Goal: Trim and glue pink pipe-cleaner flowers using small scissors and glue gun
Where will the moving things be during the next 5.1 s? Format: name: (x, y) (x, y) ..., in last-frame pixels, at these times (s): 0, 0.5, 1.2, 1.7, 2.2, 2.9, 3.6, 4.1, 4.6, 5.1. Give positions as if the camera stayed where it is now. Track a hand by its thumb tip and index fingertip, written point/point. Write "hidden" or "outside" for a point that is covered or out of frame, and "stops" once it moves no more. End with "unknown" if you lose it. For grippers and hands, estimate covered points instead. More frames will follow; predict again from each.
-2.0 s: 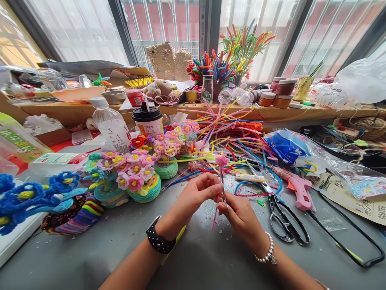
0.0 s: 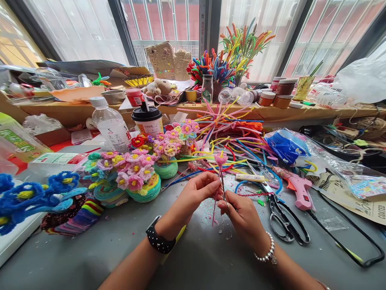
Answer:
right hand: (218, 201)/(224, 215) (220, 206)/(218, 213) (218, 203)/(220, 213) (218, 206)/(215, 212) (220, 205)/(218, 212) (218, 206)/(218, 212) (217, 205)/(219, 213) (217, 202)/(224, 214) stops

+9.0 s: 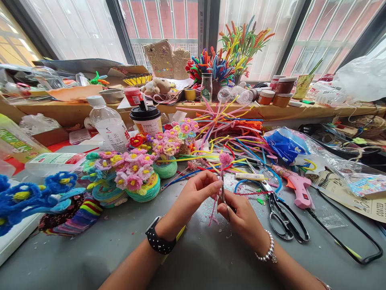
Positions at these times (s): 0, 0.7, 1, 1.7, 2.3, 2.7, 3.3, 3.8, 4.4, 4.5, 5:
right hand: (218, 206)/(218, 212) (217, 200)/(229, 214) (217, 205)/(228, 214) (218, 203)/(228, 214) (221, 203)/(221, 212) stops

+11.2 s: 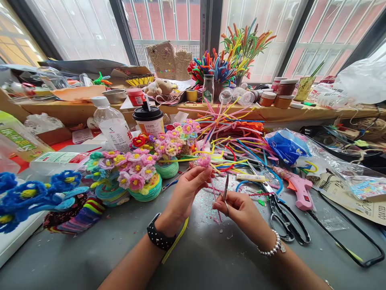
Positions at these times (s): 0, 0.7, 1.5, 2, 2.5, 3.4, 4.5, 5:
small metal scissors: (226, 192) (229, 189) (226, 192) (221, 197) (213, 208) (215, 206) stops
left hand: (211, 171)/(212, 174) (220, 179)/(219, 183) (208, 169)/(211, 172) (207, 170)/(208, 173) (211, 172)/(213, 171) (206, 167)/(206, 165) (211, 171)/(212, 170) (212, 173)/(213, 173)
right hand: (213, 203)/(221, 213) (216, 200)/(221, 208) (213, 202)/(220, 212) (222, 209)/(217, 221) (219, 232)/(208, 229) (208, 217)/(228, 229) (217, 220)/(211, 225) (213, 221)/(218, 226)

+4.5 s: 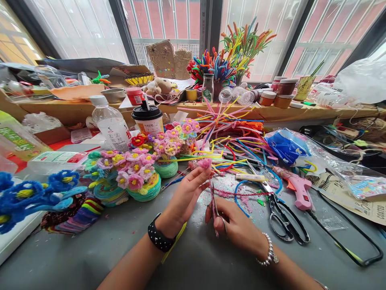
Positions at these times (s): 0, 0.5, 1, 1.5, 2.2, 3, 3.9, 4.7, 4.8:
small metal scissors: (214, 205) (213, 204) (213, 203) (213, 201) (213, 200) (213, 203) (214, 202) (219, 199) (221, 197)
right hand: (217, 220)/(210, 225) (212, 221)/(218, 226) (207, 213)/(225, 224) (207, 211)/(222, 225) (214, 218)/(216, 228) (206, 215)/(220, 226) (207, 210)/(220, 224) (206, 212)/(211, 218) (208, 208)/(213, 215)

